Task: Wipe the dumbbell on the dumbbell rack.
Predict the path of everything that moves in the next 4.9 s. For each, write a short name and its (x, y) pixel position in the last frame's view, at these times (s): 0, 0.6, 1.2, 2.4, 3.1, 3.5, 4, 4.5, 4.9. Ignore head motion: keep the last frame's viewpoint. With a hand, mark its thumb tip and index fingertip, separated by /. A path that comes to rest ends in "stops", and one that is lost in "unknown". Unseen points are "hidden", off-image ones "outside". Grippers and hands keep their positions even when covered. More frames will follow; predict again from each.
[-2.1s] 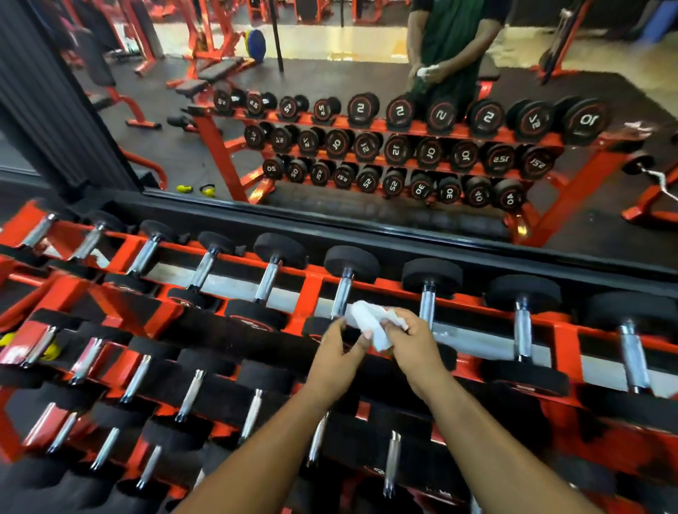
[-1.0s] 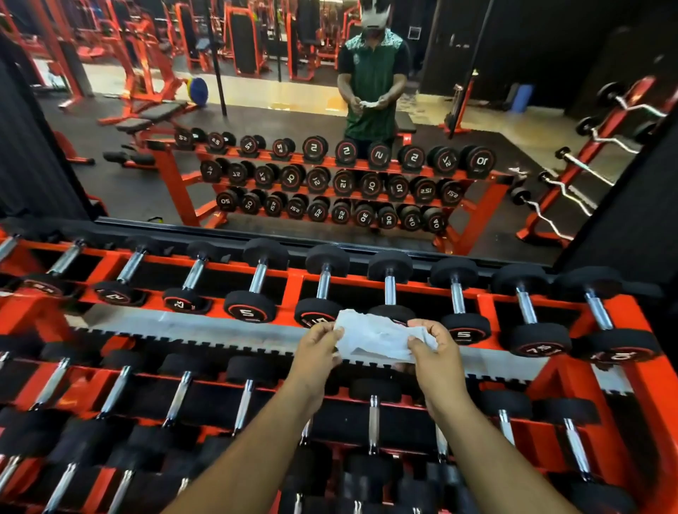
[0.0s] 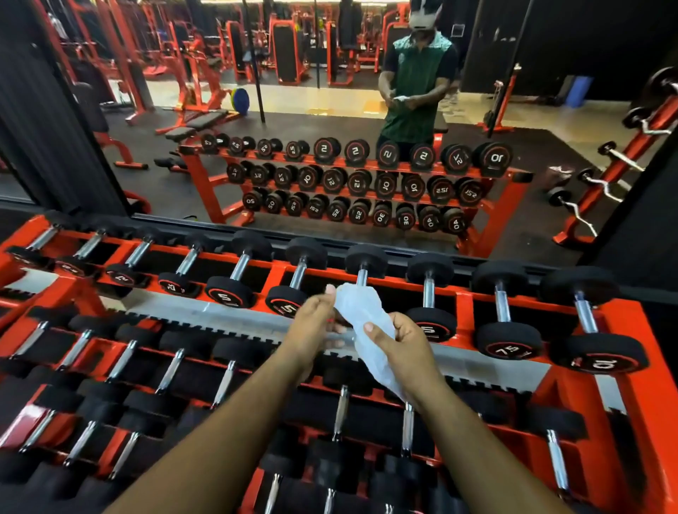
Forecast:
white wipe: (368, 326) (357, 318) (322, 312) (369, 335) (350, 330) (342, 315) (348, 298) (363, 295) (357, 299)
left hand: (336, 287)/(347, 304) (339, 324)/(329, 339) (325, 318)/(326, 320) (362, 314)/(371, 318) (335, 315)/(329, 307) (321, 291)/(322, 283) (327, 286)/(332, 278) (331, 296)/(335, 281) (331, 288)/(348, 281)
right hand: (365, 325)/(370, 332) (369, 292)/(364, 297) (320, 288)/(328, 293) (385, 305)/(377, 307) (363, 307)/(366, 305) (365, 298)/(369, 288) (379, 281)/(379, 268) (385, 290)/(386, 278) (384, 279)/(378, 272)

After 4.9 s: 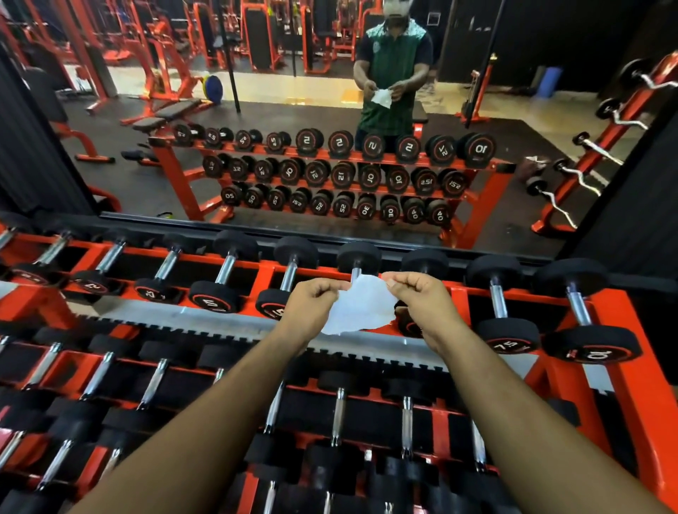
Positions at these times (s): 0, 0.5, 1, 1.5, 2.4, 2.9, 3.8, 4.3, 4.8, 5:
white wipe: (361, 305) (362, 300) (365, 297) (364, 298) (373, 308) (375, 309) (372, 314) (351, 323) (361, 310) (360, 308)
left hand: (332, 294)/(351, 287) (335, 279)/(336, 282) (343, 265)/(340, 262) (319, 275)/(354, 289) (358, 307)/(362, 301) (357, 283)/(366, 294) (350, 274)/(378, 300) (358, 296)/(353, 287) (361, 288)/(349, 283) (334, 284)/(339, 293)
right hand: (390, 283)/(382, 276) (389, 296)/(391, 291) (372, 289)/(375, 297) (382, 284)/(375, 290) (395, 283)/(388, 286) (393, 286)/(388, 294) (384, 307)/(386, 311) (362, 302)/(358, 264) (371, 279)/(368, 280) (385, 275)/(375, 275)

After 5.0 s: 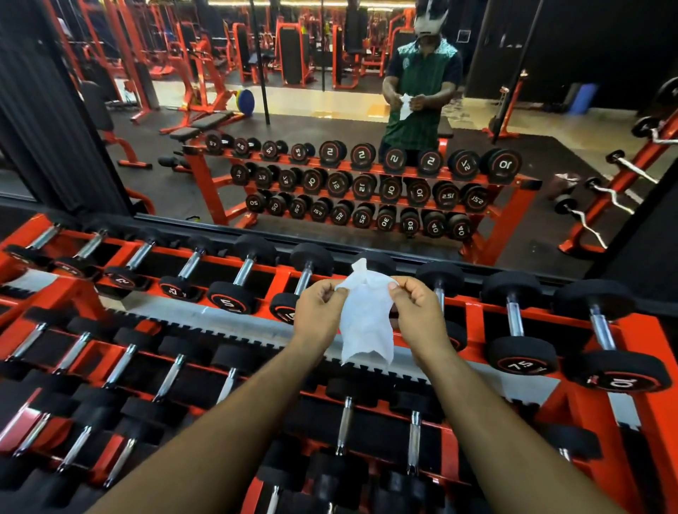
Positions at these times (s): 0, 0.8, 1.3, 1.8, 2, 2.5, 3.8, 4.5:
white wipe: (367, 314) (363, 309) (367, 316) (367, 298) (366, 295) (364, 306) (388, 286) (378, 299)
left hand: (343, 289)/(347, 299) (329, 271)/(346, 289) (352, 303)/(358, 297) (328, 279)/(345, 278) (328, 271)/(353, 271) (358, 281)/(371, 251) (366, 259)/(379, 281) (364, 284)/(369, 286)
right hand: (393, 283)/(383, 283) (406, 267)/(391, 274) (382, 296)/(375, 294) (416, 280)/(391, 283) (412, 292)/(388, 290) (363, 292)/(363, 286) (422, 273)/(400, 275) (416, 300)/(412, 285)

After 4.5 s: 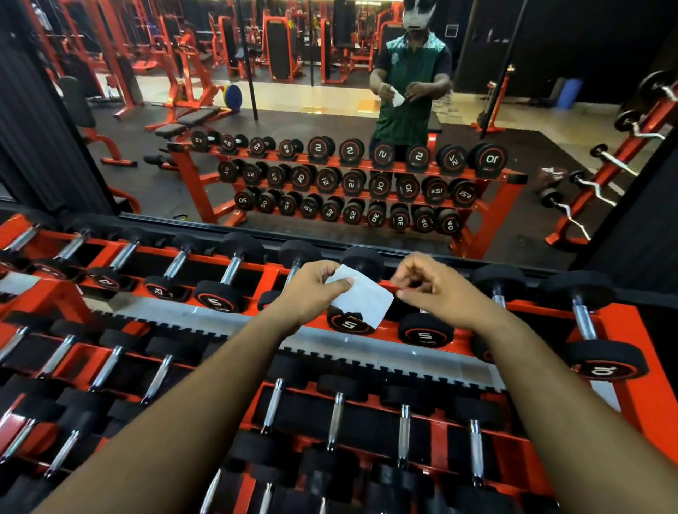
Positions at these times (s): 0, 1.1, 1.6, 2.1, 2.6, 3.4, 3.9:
white wipe: (362, 295) (382, 305) (360, 294) (350, 290) (349, 292) (362, 287) (357, 284)
left hand: (348, 280)/(354, 282) (376, 295)/(379, 294) (353, 300)/(346, 288) (371, 309)/(337, 290) stops
right hand: (400, 295)/(396, 281) (396, 285)/(386, 292) (368, 289)/(362, 285) (360, 297)/(347, 294) (368, 304)/(347, 292) (360, 293)/(359, 284) (356, 277)/(353, 279)

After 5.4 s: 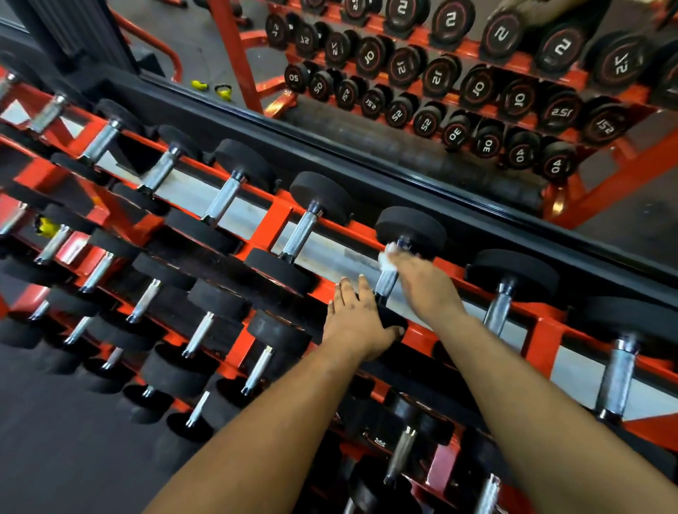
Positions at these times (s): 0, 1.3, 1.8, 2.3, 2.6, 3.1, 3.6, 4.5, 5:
white wipe: (388, 259) (381, 281) (391, 261) (385, 269) (408, 286) (395, 294) (381, 276) (493, 303) (487, 322)
left hand: (402, 323)/(359, 268) (402, 320)/(358, 270) (402, 320)/(358, 270) (402, 321)/(359, 266) (402, 320)/(358, 266) (404, 321)/(358, 268) (401, 320)/(357, 267) (459, 350)/(419, 293) (523, 382)/(466, 321)
right hand: (409, 272)/(390, 248) (401, 304)/(370, 288) (411, 289)/(384, 258) (394, 291)/(373, 279) (422, 294)/(401, 279) (391, 288)/(383, 282) (384, 263)/(373, 267) (503, 317)/(488, 295) (525, 347)/(483, 322)

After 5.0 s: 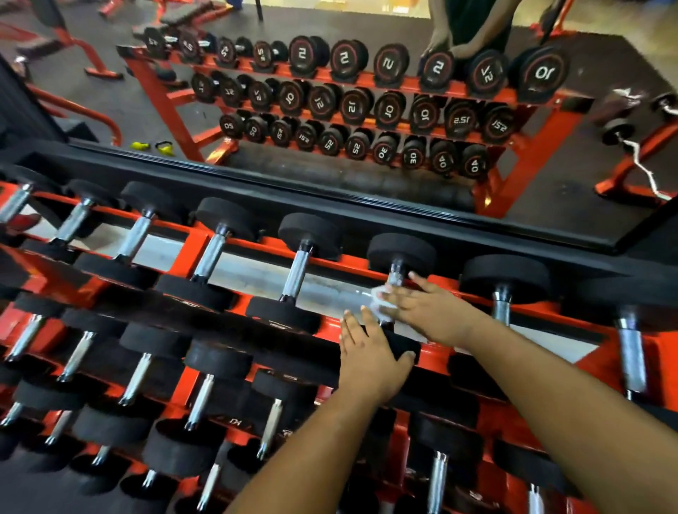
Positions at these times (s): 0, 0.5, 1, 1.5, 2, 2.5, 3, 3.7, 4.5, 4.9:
white wipe: (383, 302) (391, 279) (387, 309) (396, 271) (403, 282) (396, 310) (407, 303) (401, 322) (402, 303) (403, 286)
right hand: (419, 317)/(380, 302) (411, 304)/(378, 280) (408, 324)/(375, 317) (417, 297)/(385, 269) (395, 294)/(387, 284) (388, 320)/(382, 315) (410, 295)/(402, 291) (387, 314)/(383, 316) (390, 283)/(385, 286) (395, 263)/(386, 272)

